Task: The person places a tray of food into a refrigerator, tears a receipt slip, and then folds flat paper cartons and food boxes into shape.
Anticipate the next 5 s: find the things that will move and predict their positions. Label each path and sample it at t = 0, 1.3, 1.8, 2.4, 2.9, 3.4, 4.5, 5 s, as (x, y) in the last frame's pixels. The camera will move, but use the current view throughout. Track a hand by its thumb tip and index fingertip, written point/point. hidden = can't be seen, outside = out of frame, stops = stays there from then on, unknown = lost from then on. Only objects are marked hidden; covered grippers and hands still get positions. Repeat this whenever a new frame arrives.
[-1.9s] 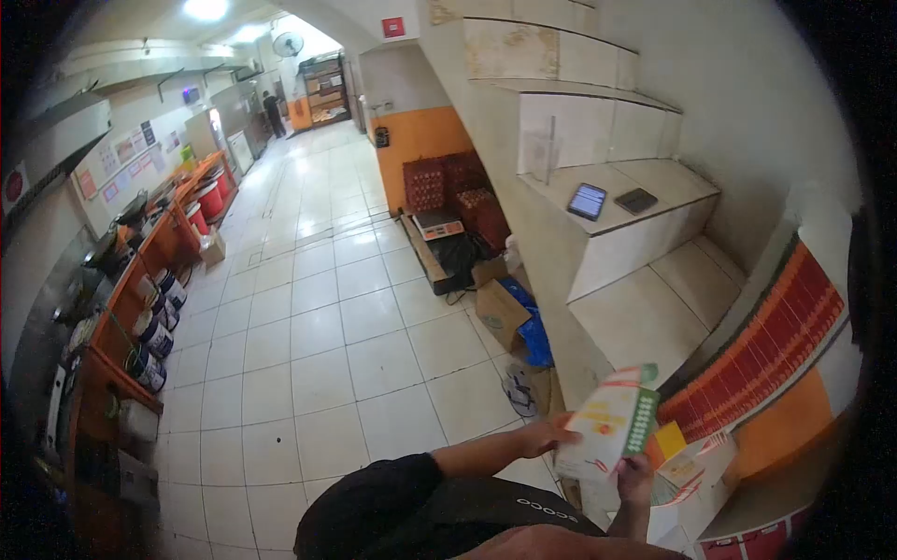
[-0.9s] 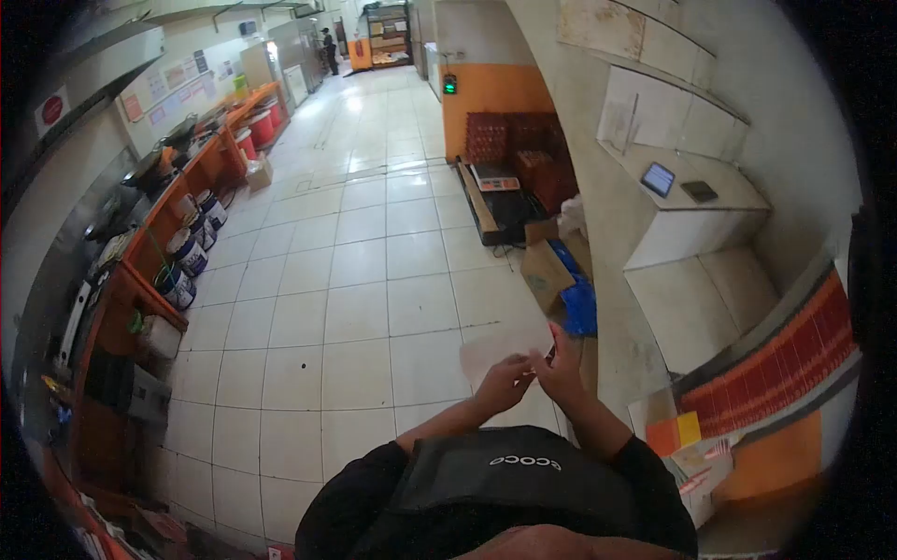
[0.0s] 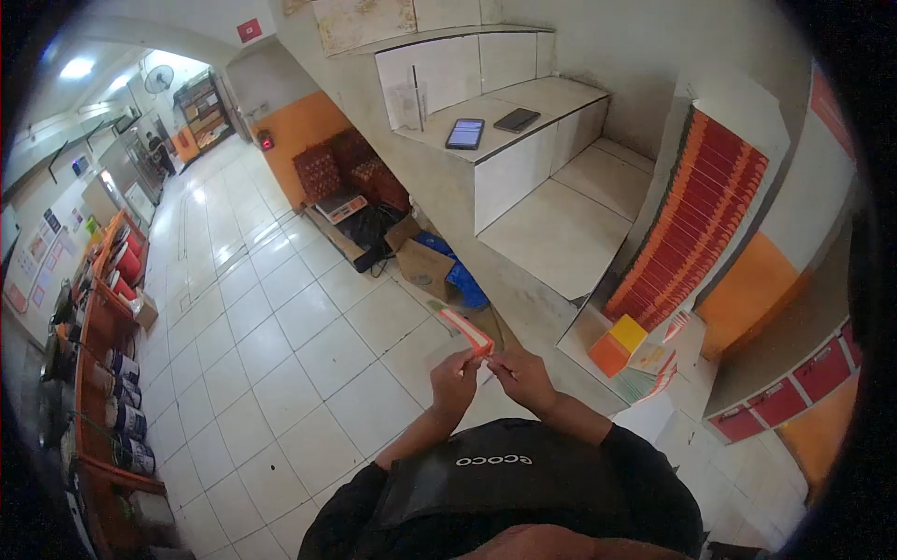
white, yellow and orange printed food carton: (465, 336) (447, 365) (443, 380) (441, 399) (432, 392) (410, 382) (468, 290) (466, 283)
left hand: (476, 359)/(478, 350) (484, 396)/(483, 394) (475, 402)/(480, 401) (480, 409)/(483, 412) (468, 402)/(475, 403) (447, 383)/(456, 386) (469, 291)/(478, 293) (458, 260)/(455, 251)
right hand: (491, 364)/(491, 360) (488, 378)/(493, 371) (490, 387)/(493, 386) (493, 388)/(497, 386) (473, 385)/(477, 383) (450, 374)/(456, 372) (489, 296)/(480, 285) (483, 289)/(478, 272)

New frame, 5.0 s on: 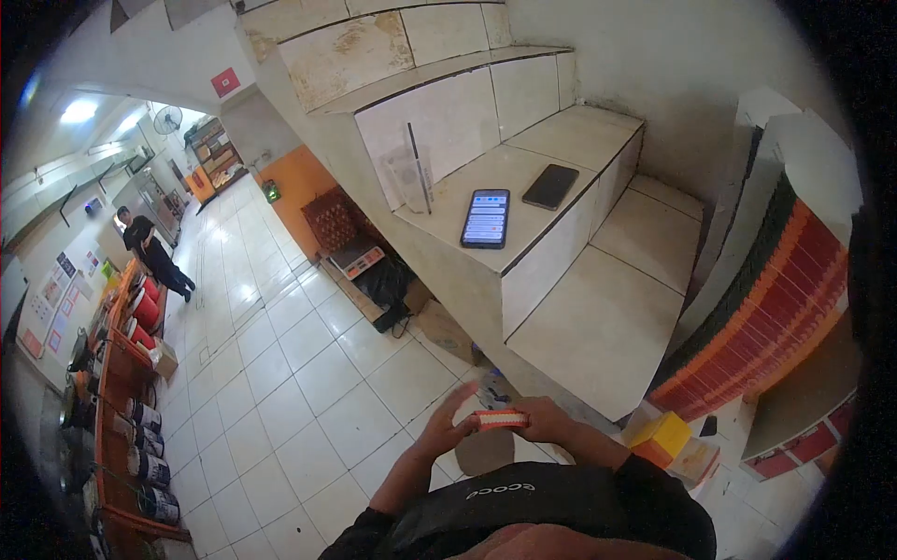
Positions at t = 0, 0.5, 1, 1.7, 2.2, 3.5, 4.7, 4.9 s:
white, yellow and orange printed food carton: (491, 433) (450, 472) (439, 535) (528, 521) (674, 497) (696, 451) stops
left hand: (481, 413)/(477, 395) (457, 471)/(455, 455) (453, 545)/(460, 520) (547, 505)/(548, 503) (640, 531)/(672, 460) (669, 434)/(691, 457) (673, 470)/(695, 446) (676, 472)/(696, 448)
right hand: (511, 433)/(506, 410) (476, 472)/(467, 466) (461, 534)/(471, 519) (554, 530)/(554, 521) (709, 509)/(705, 503) (739, 458)/(742, 445) (705, 462)/(723, 451) (705, 466)/(723, 458)

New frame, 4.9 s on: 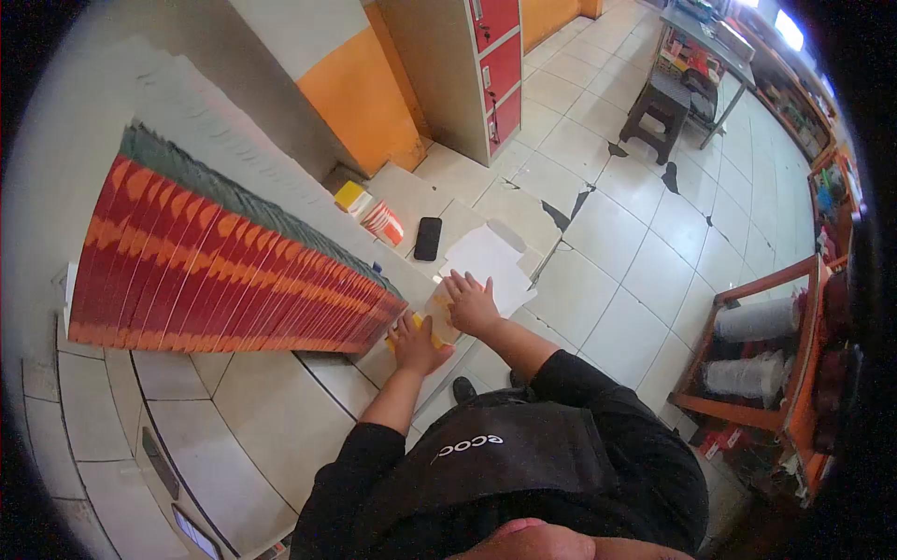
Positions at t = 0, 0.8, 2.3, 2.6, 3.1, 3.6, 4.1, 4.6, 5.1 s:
bunch of flat white carton blanks: (491, 269) (491, 269) (491, 269) (491, 269) (483, 266) (485, 261) (471, 256) (462, 251) (507, 203)
left hand: (451, 348)/(428, 318) (447, 336)/(412, 301) (448, 330)/(427, 302) (451, 325)/(423, 303) (449, 320)/(424, 303) (447, 324)/(423, 301) (446, 326)/(424, 304) (446, 323)/(422, 309) (451, 331)/(424, 303)
right hand: (453, 309)/(450, 279) (438, 343)/(443, 336) (431, 307)/(425, 287) (456, 236)/(459, 232) (501, 286)/(511, 276) (498, 262)/(511, 273) (486, 252)/(504, 258) (475, 249)/(490, 247) (514, 209)/(515, 205)

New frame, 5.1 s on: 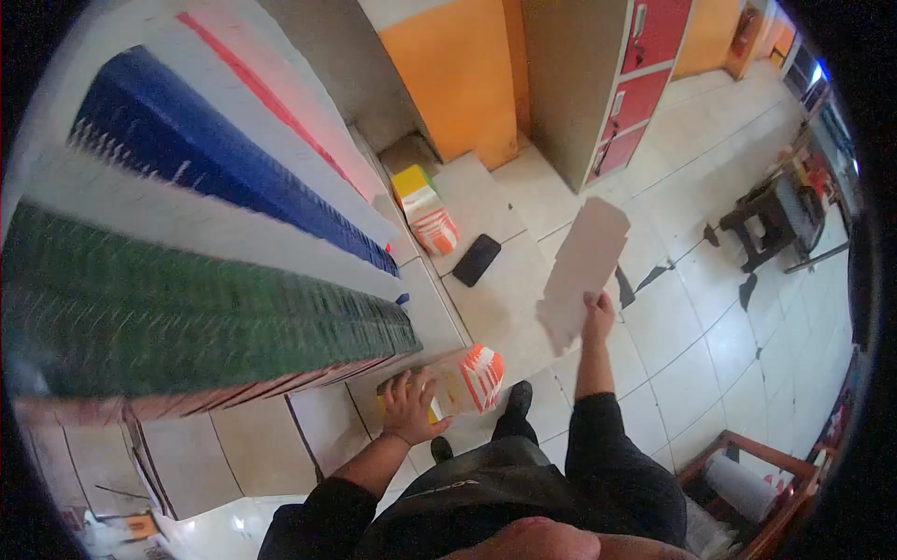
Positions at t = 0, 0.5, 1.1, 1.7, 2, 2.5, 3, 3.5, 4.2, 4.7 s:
bunch of flat white carton blanks: (582, 273) (443, 426) (256, 432) (247, 419) stops
yellow, green and orange carton with white inside: hidden hidden (223, 487) (204, 517) (199, 531) (249, 547) outside outside outside outside
left hand: (449, 420)/(433, 380) (290, 552)/(306, 500) (237, 516)/(239, 502) (219, 515)/(201, 480) (221, 546)/(209, 519) outside/(233, 526) outside outside outside outside
right hand: (586, 294)/(590, 289) (458, 533)/(468, 511) (247, 490)/(242, 476) (235, 533)/(222, 531) (221, 554)/(199, 542) outside/(257, 548) outside outside outside outside

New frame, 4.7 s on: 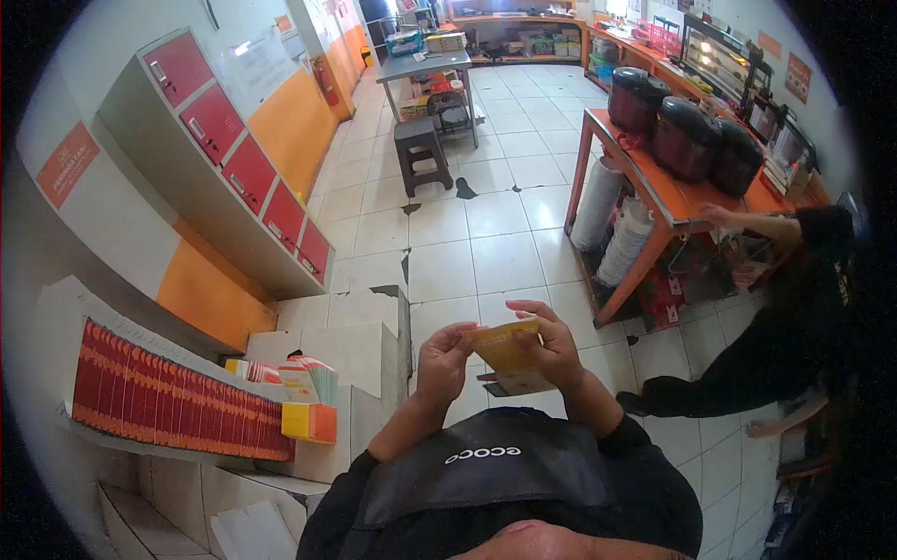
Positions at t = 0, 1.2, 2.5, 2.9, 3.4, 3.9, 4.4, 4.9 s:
yellow, green and orange carton with white inside: (507, 353) (422, 363) (416, 344) (404, 348) (407, 356) (416, 344) (407, 371) (411, 361)
left hand: (468, 337)/(477, 323) (399, 345)/(397, 343) (431, 362)/(430, 347) (427, 361)/(423, 352) (425, 375)/(420, 372) (439, 370)/(435, 355) (409, 383)/(400, 393) (457, 391)/(453, 393)
right hand: (519, 335)/(510, 332) (440, 346)/(444, 343) (439, 358)/(438, 354) (435, 362)/(436, 359) (435, 378)/(437, 375) (445, 362)/(440, 355) (460, 337)/(438, 368) (456, 380)/(452, 367)

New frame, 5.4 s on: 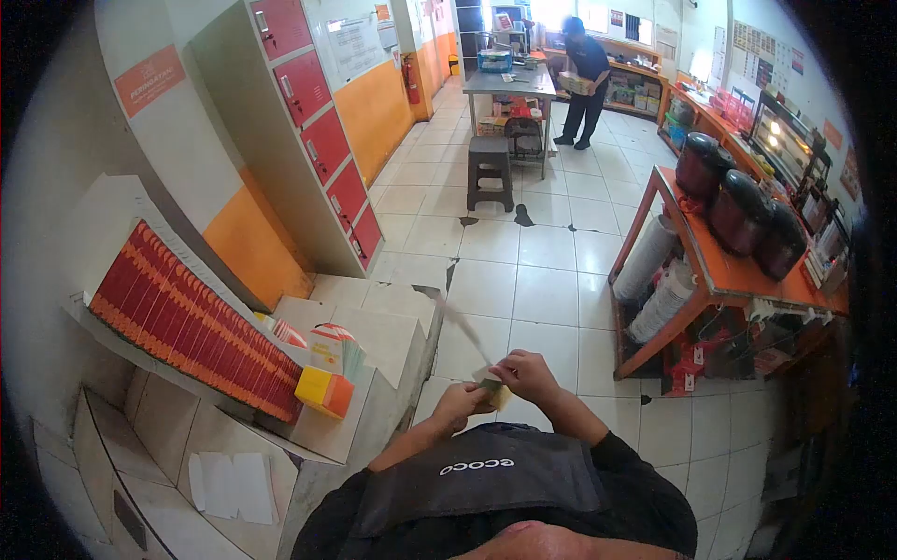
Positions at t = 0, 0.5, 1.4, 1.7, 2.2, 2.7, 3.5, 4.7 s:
yellow, green and orange carton with white inside: (479, 371) (462, 386) (468, 386) (472, 387) (472, 383) (459, 391) (459, 376) (449, 378)
left hand: (494, 396)/(495, 394) (495, 399)/(501, 395) (491, 405)/(497, 400) (500, 404)/(505, 402) (498, 405)/(502, 403) (488, 402)/(492, 396) (475, 378)/(478, 375) (463, 365)/(466, 371)
right hand: (495, 369)/(501, 369) (489, 384)/(497, 384) (499, 401)/(505, 398) (495, 398)/(508, 396) (496, 394)/(502, 391) (491, 399)/(499, 398) (488, 397)/(485, 389) (487, 396)/(487, 391)

